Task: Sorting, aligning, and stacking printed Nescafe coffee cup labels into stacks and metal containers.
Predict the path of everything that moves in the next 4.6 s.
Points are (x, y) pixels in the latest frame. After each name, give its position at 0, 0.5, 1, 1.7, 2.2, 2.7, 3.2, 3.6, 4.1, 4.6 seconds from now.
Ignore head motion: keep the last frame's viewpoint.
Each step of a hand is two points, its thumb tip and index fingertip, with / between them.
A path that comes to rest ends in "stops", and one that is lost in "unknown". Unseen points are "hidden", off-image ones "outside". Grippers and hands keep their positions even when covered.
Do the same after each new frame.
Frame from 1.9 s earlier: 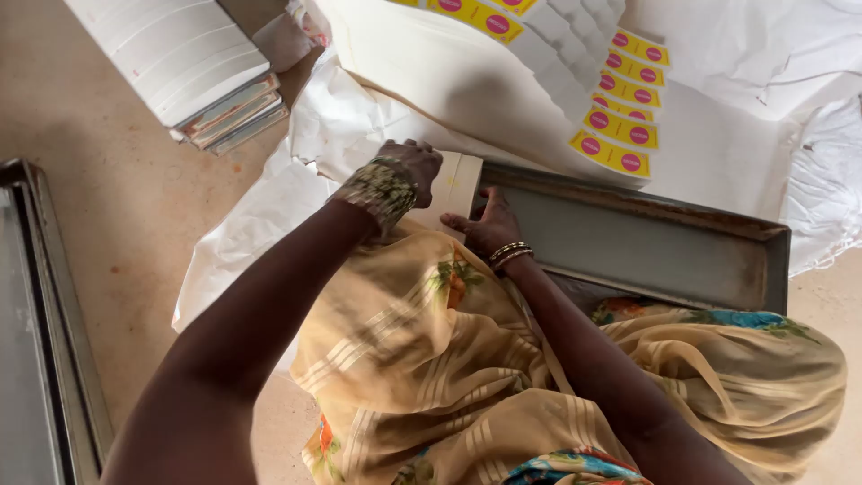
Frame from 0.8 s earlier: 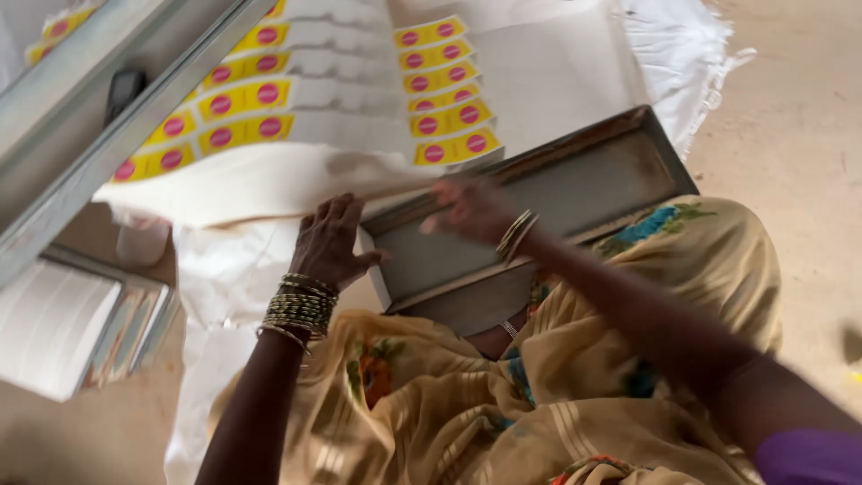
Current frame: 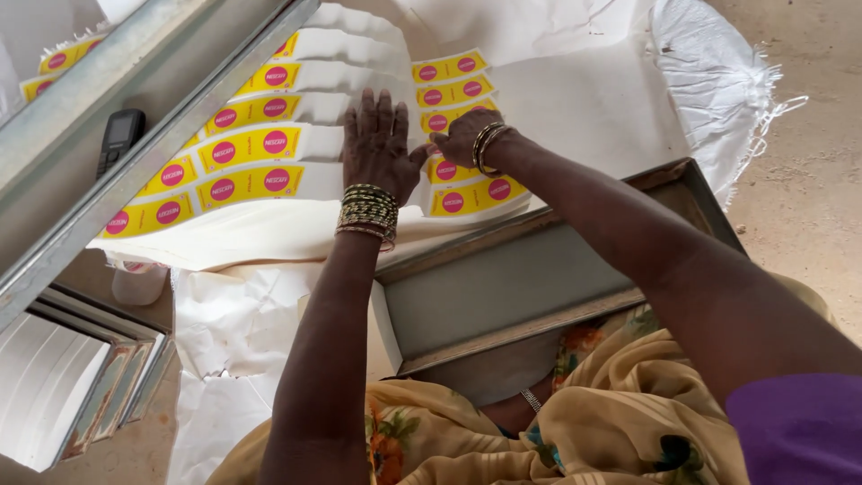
stack of yellow Nescafe cup labels: (461, 166) (455, 161) (457, 171) (467, 249) outside outside outside outside outside outside
left hand: (437, 146)/(400, 103) (426, 138)/(396, 95) (407, 138)/(392, 99) (460, 287)/(418, 239) outside outside outside/(346, 435) (384, 433)/(419, 396) outside/(466, 434) outside
right hand: (434, 136)/(460, 145) (426, 141)/(460, 149) (446, 154)/(447, 143) (512, 156)/(478, 198) outside/(377, 454) outside (483, 451)/(448, 394) outside/(428, 458) (477, 435)/(447, 395) outside/(417, 412)

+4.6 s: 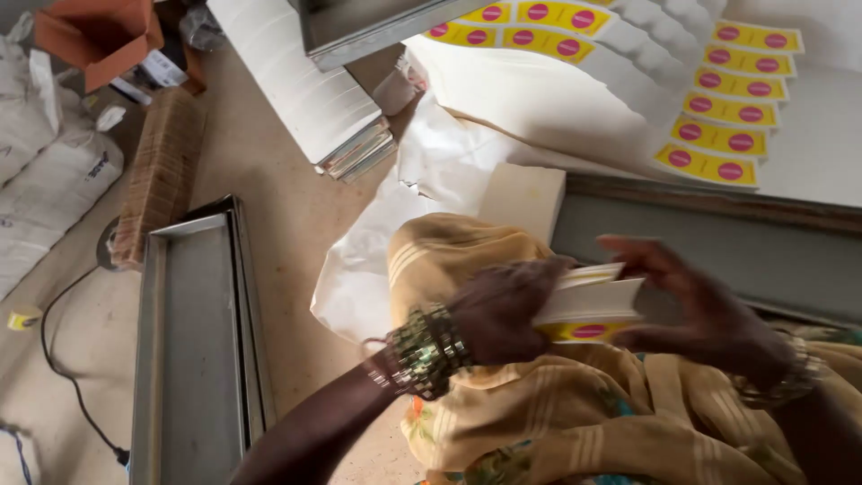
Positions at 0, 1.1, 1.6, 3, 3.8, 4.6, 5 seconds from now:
stack of yellow Nescafe cup labels: (582, 304) (422, 301) (419, 300) (424, 314) (414, 321) (413, 329) (425, 314)
left hand: (475, 352)/(491, 274) (413, 340)/(361, 271) (416, 339)/(338, 271) (395, 349)/(375, 297) (409, 353)/(366, 293) (412, 351)/(373, 298) (406, 354)/(378, 298)
right hand: (619, 330)/(609, 234) (451, 349)/(463, 243) (452, 329)/(477, 241) (459, 330)/(469, 237) (446, 338)/(432, 267) (438, 360)/(410, 290) (472, 336)/(451, 255)

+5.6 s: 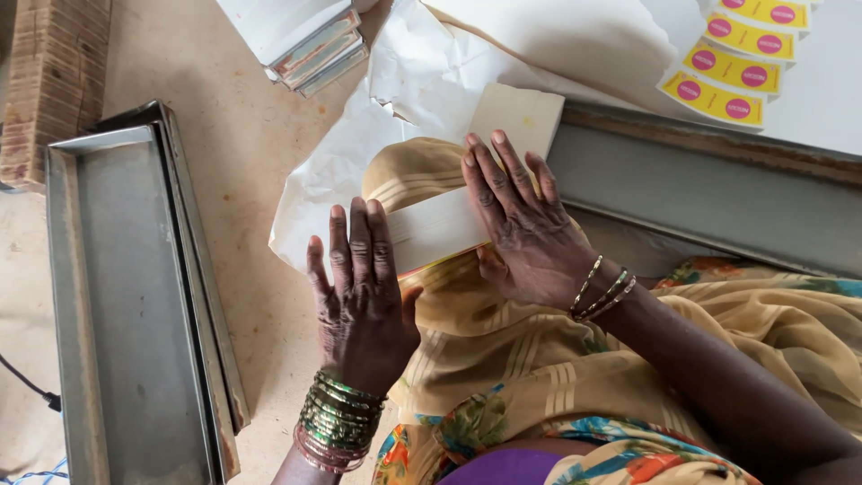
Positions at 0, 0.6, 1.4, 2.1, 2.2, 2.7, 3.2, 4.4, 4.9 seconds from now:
stack of yellow Nescafe cup labels: (434, 230) (432, 231) (413, 245) (403, 260) (409, 256) (413, 244) (401, 258) (387, 263) (397, 258)
left hand: (424, 291)/(373, 211) (404, 274)/(364, 213) (404, 290)/(352, 236) (381, 305)/(340, 240) (379, 306)/(344, 234) (403, 288)/(357, 214) (396, 298)/(359, 238) (384, 304)/(329, 232) (368, 293)/(342, 234)
right hand: (483, 256)/(472, 158) (478, 249)/(485, 160) (455, 279)/(473, 159) (443, 277)/(468, 158) (442, 270)/(441, 169) (452, 269)/(429, 173) (438, 288)/(430, 184) (425, 288)/(401, 214) (452, 269)/(395, 220)

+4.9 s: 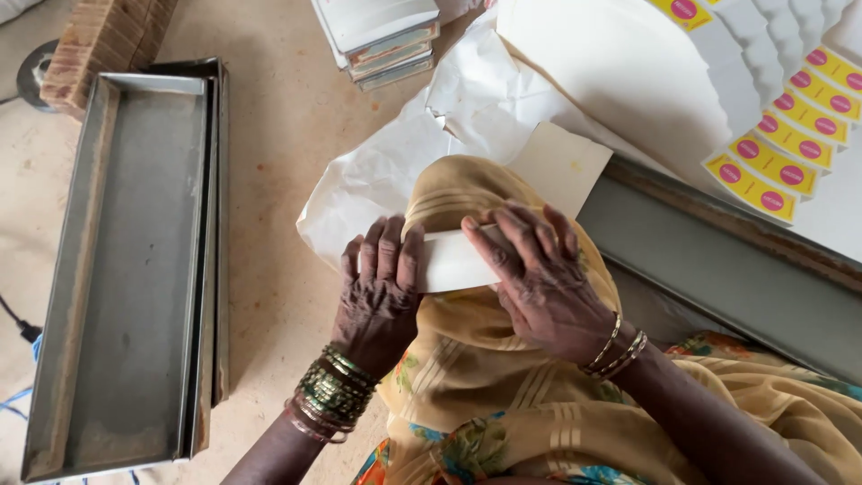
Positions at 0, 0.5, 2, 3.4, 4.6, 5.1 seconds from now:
stack of yellow Nescafe cup labels: (455, 260) (458, 267) (429, 265) (442, 258) (455, 253) (452, 261)
left hand: (414, 287)/(410, 224) (444, 294)/(424, 231) (351, 299)/(353, 225) (440, 312)/(346, 208) (429, 291)/(403, 222) (436, 295)/(410, 222)
right hand: (503, 284)/(469, 223) (473, 303)/(474, 213) (470, 289)/(467, 207) (476, 290)/(473, 204) (478, 300)/(523, 202) (479, 294)/(480, 202)

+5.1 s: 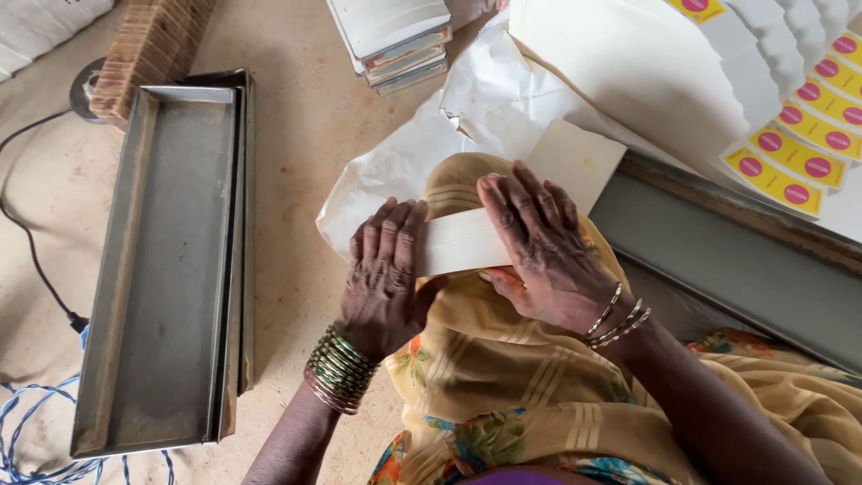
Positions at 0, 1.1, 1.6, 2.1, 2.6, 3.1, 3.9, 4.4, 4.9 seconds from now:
left hand: (445, 277)/(418, 203) (448, 281)/(422, 202) (450, 280)/(419, 206) (446, 274)/(410, 214) (447, 273)/(378, 222) (432, 287)/(411, 217) (437, 287)/(418, 207) (435, 294)/(422, 222) (425, 283)/(405, 207)
right hand: (489, 276)/(487, 181) (494, 273)/(481, 185) (489, 274)/(482, 192) (494, 266)/(523, 175) (496, 261)/(541, 184) (491, 287)/(483, 219) (497, 286)/(492, 199) (483, 288)/(490, 212) (485, 289)/(488, 195)

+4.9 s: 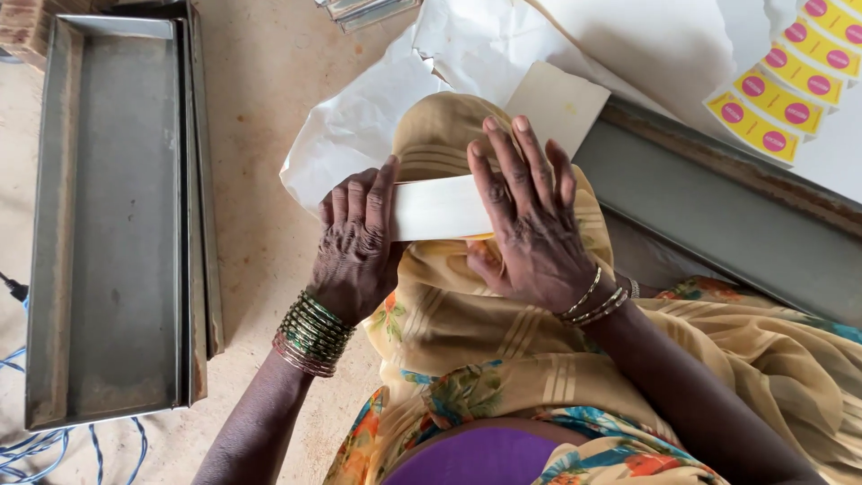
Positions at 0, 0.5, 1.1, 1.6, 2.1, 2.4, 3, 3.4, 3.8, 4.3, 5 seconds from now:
stack of yellow Nescafe cup labels: (442, 207) (432, 207) (467, 207) (469, 183) (415, 151) (446, 183) (443, 209) (452, 214) (444, 214) (448, 223) (442, 233)
left hand: (409, 240)/(387, 157) (409, 241)/(393, 160) (462, 254)/(426, 157) (471, 223)/(418, 119) (361, 170)/(343, 126) (402, 209)/(374, 151) (426, 248)/(384, 186) (421, 253)/(409, 175) (431, 253)/(396, 173) (416, 252)/(407, 178) (426, 267)/(403, 187)
right hand: (471, 244)/(475, 143) (457, 252)/(447, 167) (505, 245)/(502, 153) (504, 244)/(515, 147) (510, 275)/(501, 233) (581, 177)/(609, 89) (477, 239)/(480, 151) (487, 242)/(481, 154) (482, 247)/(475, 164) (477, 248)/(469, 168) (492, 255)/(465, 182)

